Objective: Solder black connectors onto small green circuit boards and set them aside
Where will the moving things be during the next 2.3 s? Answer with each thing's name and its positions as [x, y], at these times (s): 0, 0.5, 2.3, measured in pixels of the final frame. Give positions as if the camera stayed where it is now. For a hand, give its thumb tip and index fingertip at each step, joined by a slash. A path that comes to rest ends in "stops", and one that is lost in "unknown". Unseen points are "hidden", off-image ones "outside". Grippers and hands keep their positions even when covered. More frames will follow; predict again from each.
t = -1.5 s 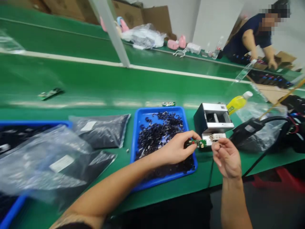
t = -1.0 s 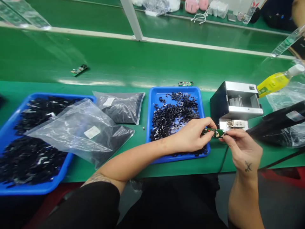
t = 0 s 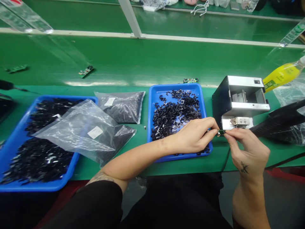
small green circuit board: [220, 132] [221, 135] [222, 123]
black corded electric screwdriver: [283, 118] [283, 118] [292, 160]
left hand: [217, 131]/[217, 135] [218, 135]/[217, 140] [210, 125]/[217, 127]
right hand: [227, 136]/[227, 134] [227, 136]/[228, 136] outside

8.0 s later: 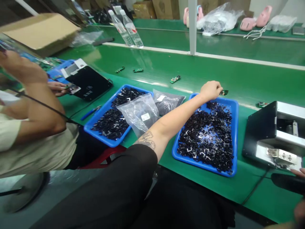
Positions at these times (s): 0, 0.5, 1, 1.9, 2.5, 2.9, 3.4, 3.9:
small green circuit board: [175, 80] [174, 82] [183, 74] [231, 118] [230, 122] [231, 123] [240, 133] [262, 153]
small black connector: hidden hidden hidden [238, 128] [238, 129] [238, 128] [241, 135] [263, 155]
left hand: [220, 89]/[219, 92] [188, 81]/[185, 78] [186, 79]/[183, 78] [229, 121]/[225, 119] [227, 123]/[227, 124] [228, 125]/[228, 125] [235, 132]/[235, 136] [251, 153]/[253, 158]

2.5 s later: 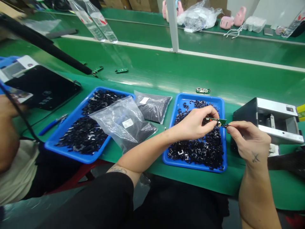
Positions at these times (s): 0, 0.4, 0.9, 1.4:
small green circuit board: [218, 122] [219, 123] [228, 132] [249, 147]
small black connector: [226, 126] [226, 125] [230, 132] [249, 148]
left hand: [216, 122]/[216, 122] [216, 123]/[217, 124] [224, 130]/[224, 134] [239, 147]/[241, 152]
right hand: [227, 128]/[229, 125] [227, 127]/[229, 125] [232, 135]/[233, 133] [251, 154]/[252, 154]

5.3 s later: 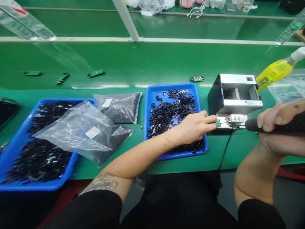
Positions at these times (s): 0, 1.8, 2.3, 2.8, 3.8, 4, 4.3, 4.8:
small green circuit board: [218, 123] [216, 124] [175, 80] [151, 73] stops
small green circuit board: [96, 74] [96, 74] [96, 74] [96, 74] [133, 63] [146, 68] [165, 89] [176, 109]
small black connector: hidden hidden hidden hidden hidden hidden [177, 131] [199, 116]
left hand: [205, 126]/[211, 128] [209, 127]/[213, 128] [182, 81]/[184, 83] [158, 74]/[154, 71] [138, 70]/[140, 68] [149, 75]/[155, 72] [173, 94]/[176, 92] [188, 110]/[191, 109]

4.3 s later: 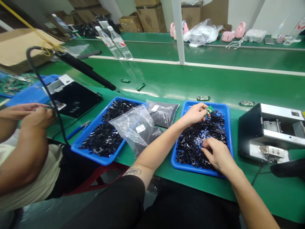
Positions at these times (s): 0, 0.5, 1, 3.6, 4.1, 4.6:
small green circuit board: [209, 111] [222, 130] [225, 133] [255, 151] stops
black corded electric screwdriver: [290, 170] [290, 170] [290, 170] outside outside outside
small black connector: [202, 146] [230, 139] [230, 135] hidden hidden hidden
left hand: [206, 112]/[209, 111] [220, 130]/[223, 130] [221, 133]/[223, 134] [232, 149]/[240, 154] [235, 150]/[241, 153] [236, 151]/[241, 154]
right hand: [203, 148]/[204, 149] [232, 139]/[231, 138] [231, 139]/[232, 136] outside unknown

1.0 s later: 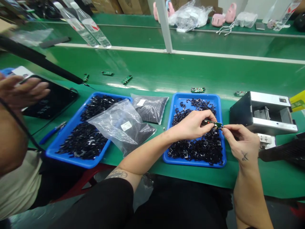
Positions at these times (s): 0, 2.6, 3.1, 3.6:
small green circuit board: [215, 124] [245, 140] stops
black corded electric screwdriver: [286, 151] outside outside outside
left hand: [213, 124]/[214, 125] [224, 140]/[231, 143] [227, 140]/[232, 143] [228, 141]/[233, 144]
right hand: [222, 129]/[223, 127] outside unknown

